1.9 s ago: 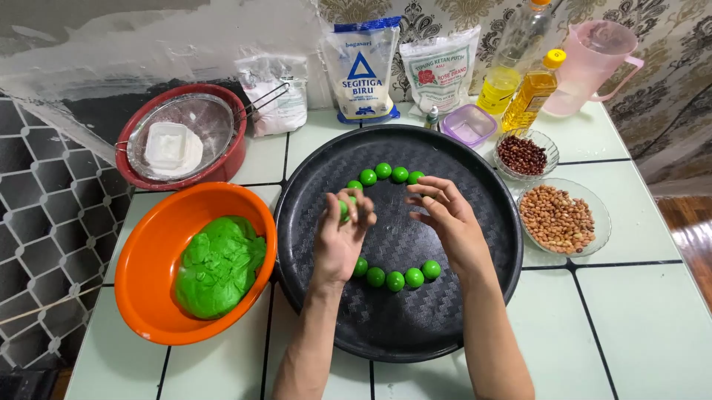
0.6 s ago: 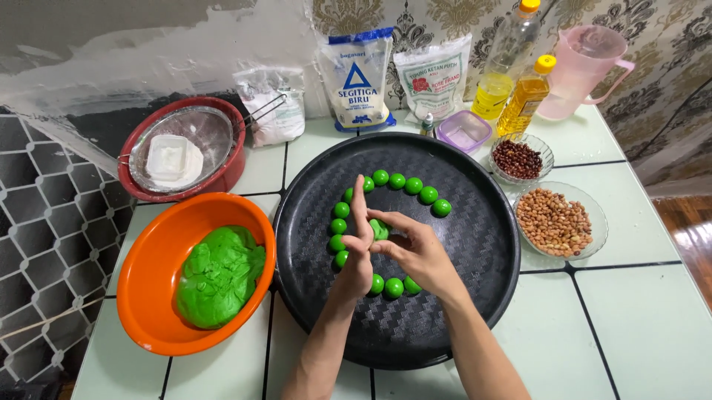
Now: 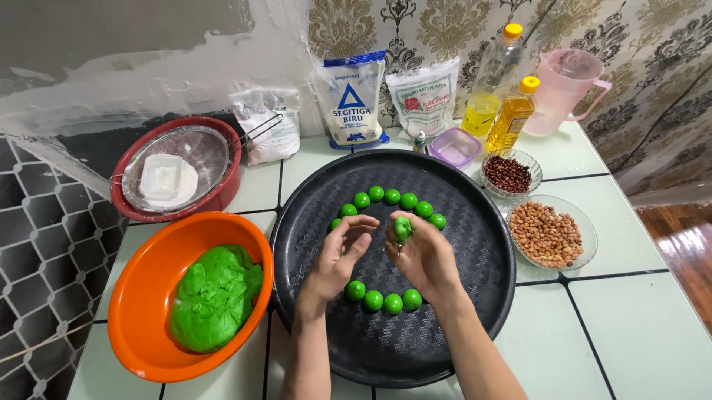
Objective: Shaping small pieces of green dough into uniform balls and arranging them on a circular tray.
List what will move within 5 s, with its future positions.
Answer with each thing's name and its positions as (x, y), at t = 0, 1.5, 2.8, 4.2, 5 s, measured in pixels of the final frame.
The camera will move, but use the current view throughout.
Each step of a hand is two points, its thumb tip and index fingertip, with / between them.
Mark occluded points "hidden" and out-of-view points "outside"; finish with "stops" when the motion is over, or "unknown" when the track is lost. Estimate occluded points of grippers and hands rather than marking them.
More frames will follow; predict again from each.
small piece of green dough: (403, 229) (392, 236) (344, 246) (377, 243) (373, 229)
left hand: (369, 235)/(377, 220) (398, 248)/(395, 215) (321, 222)/(352, 242) (371, 226)/(384, 227) (375, 230)/(372, 210)
right hand: (415, 219)/(392, 211) (385, 245)/(398, 197) (385, 243)/(374, 219) (379, 237)/(371, 216) (378, 243)/(384, 215)

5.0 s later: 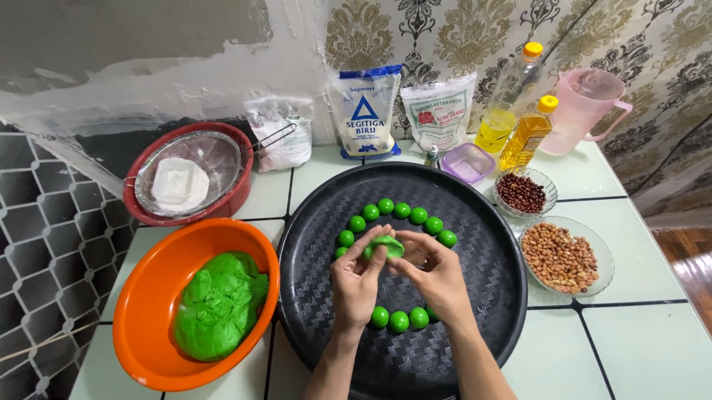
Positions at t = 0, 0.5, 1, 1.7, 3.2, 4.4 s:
small piece of green dough: (384, 247) (376, 236) (394, 250) (376, 250) (353, 259) (421, 254)
left hand: (386, 249)/(383, 227) (372, 249)/(373, 222) (376, 255)/(407, 232) (381, 259)/(381, 229) (358, 244)/(343, 226) (386, 253)/(397, 241)
right hand: (387, 261)/(395, 232) (396, 264)/(382, 249) (394, 258)/(391, 236) (393, 264)/(390, 242) (385, 268)/(376, 246) (426, 246)/(406, 251)

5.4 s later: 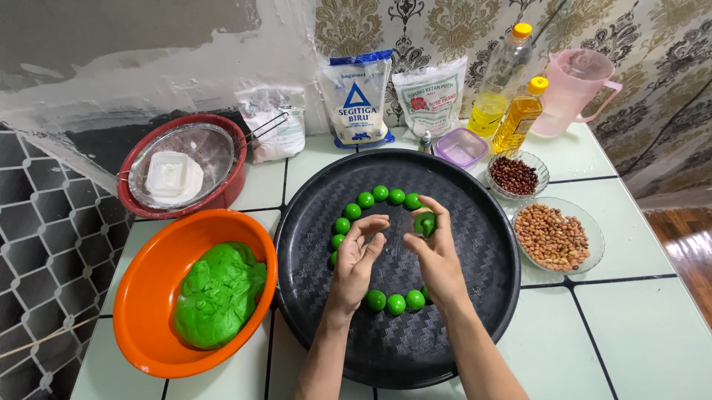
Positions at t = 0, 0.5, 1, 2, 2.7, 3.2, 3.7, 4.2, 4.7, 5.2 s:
small piece of green dough: (425, 223) (391, 236) (391, 242) (376, 236) (344, 236) (348, 233) (350, 238) (379, 241) (394, 299) (399, 281)
left hand: (381, 234)/(386, 222) (401, 242)/(403, 223) (394, 244)/(405, 224) (381, 236)/(387, 227) (328, 225)/(353, 245) (350, 224)/(361, 211) (343, 220)/(339, 202) (325, 255)/(372, 194) (350, 312)/(364, 214) (354, 290)/(368, 203)
right hand: (406, 235)/(421, 199) (399, 240)/(402, 205) (393, 247)/(396, 204) (408, 228)/(397, 207) (388, 242)/(379, 224) (390, 242)/(380, 222) (383, 244)/(374, 219) (378, 252)/(376, 227) (415, 265)/(392, 200) (386, 260)/(426, 190)

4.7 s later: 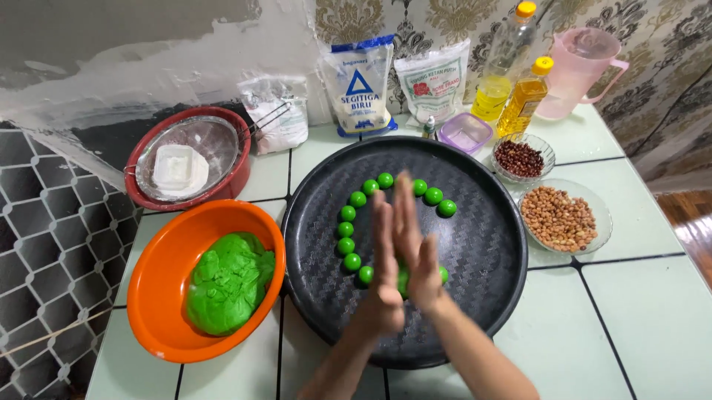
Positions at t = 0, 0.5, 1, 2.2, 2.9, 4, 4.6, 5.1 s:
small piece of green dough: (402, 278) (406, 261) (402, 265) (382, 207) (387, 208) (376, 204) (399, 210) (390, 216)
left hand: (359, 290)/(369, 197) (362, 269)/(373, 186) (355, 258)/(384, 185) (350, 207)/(392, 191) (394, 209)/(387, 194) (382, 209)/(378, 189) (388, 218)/(400, 189) (386, 227)/(380, 202)
right hand: (422, 243)/(398, 182) (393, 242)/(431, 171) (428, 205)/(442, 154) (384, 213)/(388, 192) (400, 208)/(400, 185) (400, 222)/(411, 183) (400, 224)/(412, 184) (396, 225)/(401, 193)

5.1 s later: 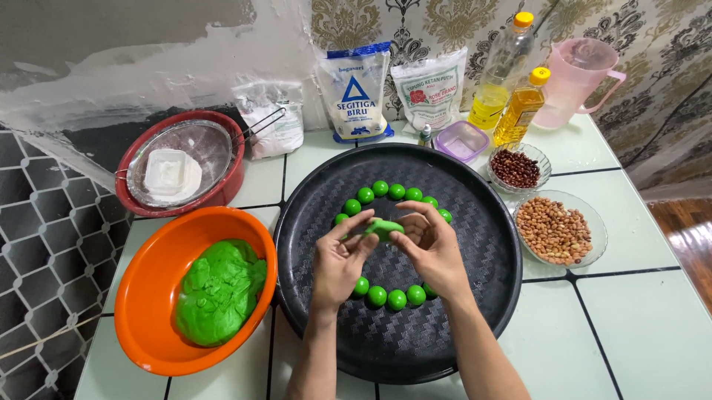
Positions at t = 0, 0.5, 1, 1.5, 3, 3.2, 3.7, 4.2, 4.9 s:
small piece of green dough: (384, 228) (386, 235) (383, 232) (385, 240) (363, 233) (374, 227) (377, 241) (376, 234) (379, 248)
left hand: (380, 240)/(374, 214) (371, 230)/(378, 229) (376, 231)/(373, 220) (384, 237)/(385, 230) (331, 218)/(357, 213) (332, 223)/(364, 205) (384, 242)/(386, 231) (363, 242)/(387, 230) (380, 238)/(382, 225)
right hand: (390, 237)/(396, 205) (387, 241)/(393, 211) (387, 241)/(392, 206) (397, 241)/(401, 210) (380, 253)/(375, 243) (396, 247)/(379, 228) (391, 238)/(390, 215) (375, 252)/(377, 216) (385, 246)/(383, 226)

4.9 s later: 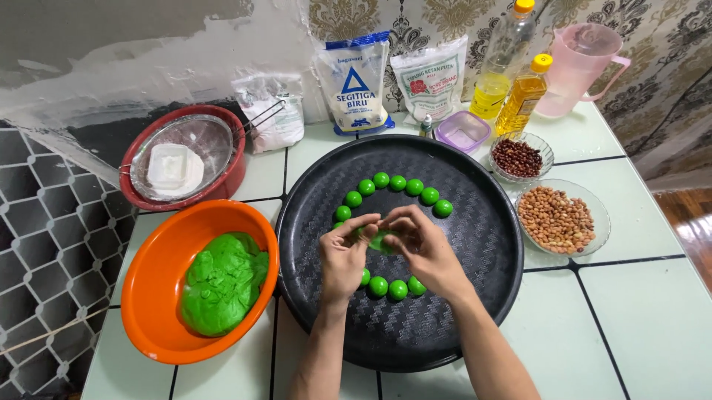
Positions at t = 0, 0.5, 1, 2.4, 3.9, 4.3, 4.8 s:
small piece of green dough: (378, 239) (386, 224) (365, 210) (358, 230) (329, 247) (349, 241) (370, 237)
left hand: (379, 229)/(381, 216) (379, 224)/(378, 215) (360, 223)/(358, 198) (354, 220)/(358, 207) (311, 216)/(330, 226) (357, 231)/(338, 194) (316, 255)/(331, 189)
right hand: (384, 237)/(382, 217) (395, 228)/(412, 195) (382, 236)/(369, 222) (372, 253)/(356, 210) (390, 229)/(379, 206) (381, 234)/(369, 219) (369, 249)/(367, 222)

